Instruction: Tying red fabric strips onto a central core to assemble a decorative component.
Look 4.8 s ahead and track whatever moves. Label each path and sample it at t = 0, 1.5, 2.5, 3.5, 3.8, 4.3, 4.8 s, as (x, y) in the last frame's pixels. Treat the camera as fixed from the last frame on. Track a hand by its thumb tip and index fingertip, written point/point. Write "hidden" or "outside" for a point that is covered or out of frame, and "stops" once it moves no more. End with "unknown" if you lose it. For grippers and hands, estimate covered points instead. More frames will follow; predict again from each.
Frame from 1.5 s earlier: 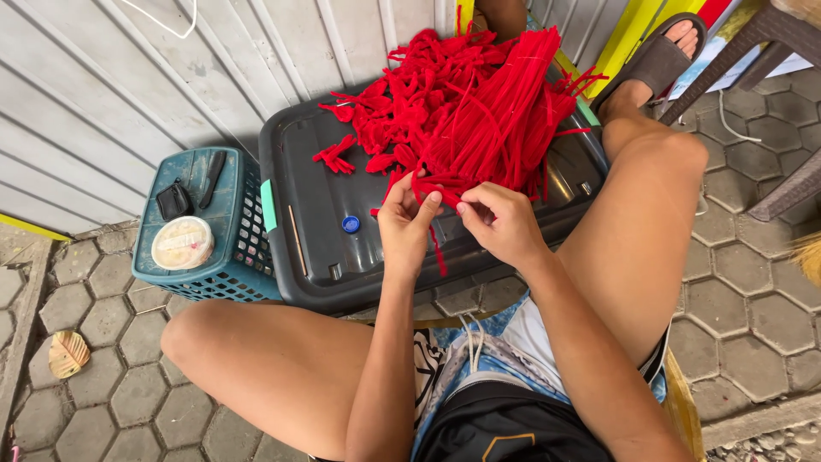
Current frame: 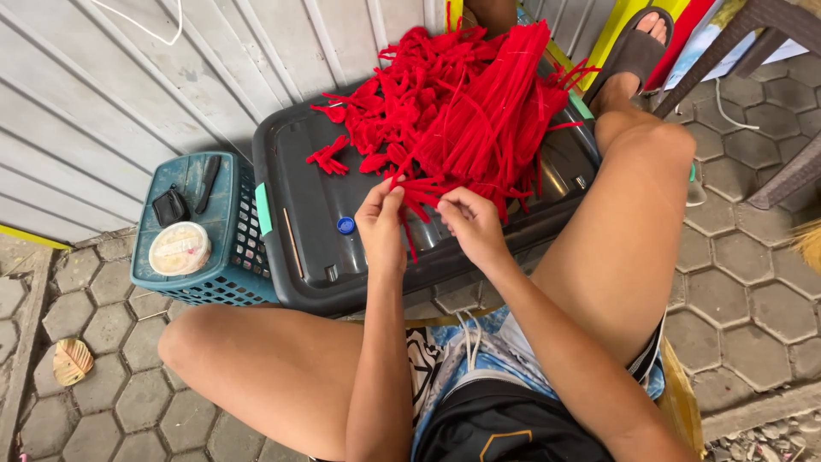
red fuzzy strip bundle with core stem: (419, 195) (417, 204) (410, 200) (451, 201) (440, 197) (465, 198) (476, 199)
left hand: (399, 192)/(399, 177) (402, 190)/(400, 185) (410, 190)/(393, 181) (455, 203)/(448, 192) (449, 202)/(443, 192) (470, 203)/(460, 192) (489, 212)/(480, 200)
right hand: (440, 207)/(436, 208) (435, 205)/(433, 204) (419, 222)/(425, 226) (463, 214)/(463, 195) (450, 212)/(455, 196) (491, 184)/(489, 182) (515, 182)/(503, 182)

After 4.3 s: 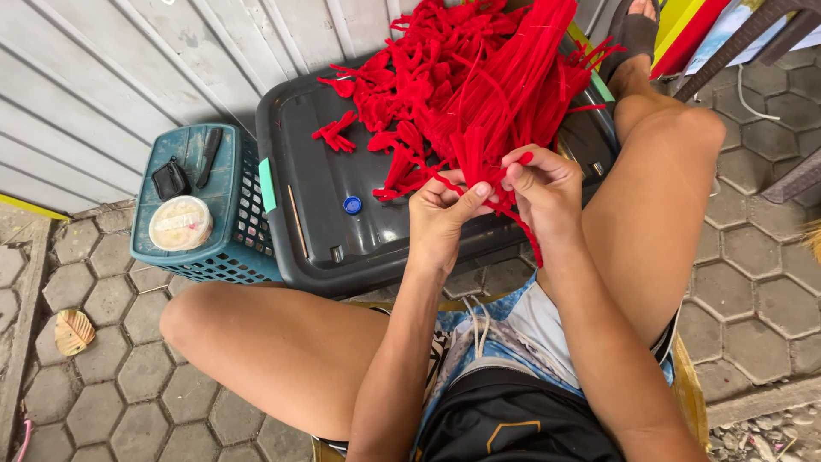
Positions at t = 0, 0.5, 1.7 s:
red fuzzy strip bundle with core stem: (480, 181) (491, 181) (493, 191)
left hand: (485, 186)/(475, 173) (505, 196)/(496, 183) (501, 209)/(493, 193)
right hand: (508, 166)/(506, 164) (533, 166)/(520, 165) (533, 170)/(516, 174)

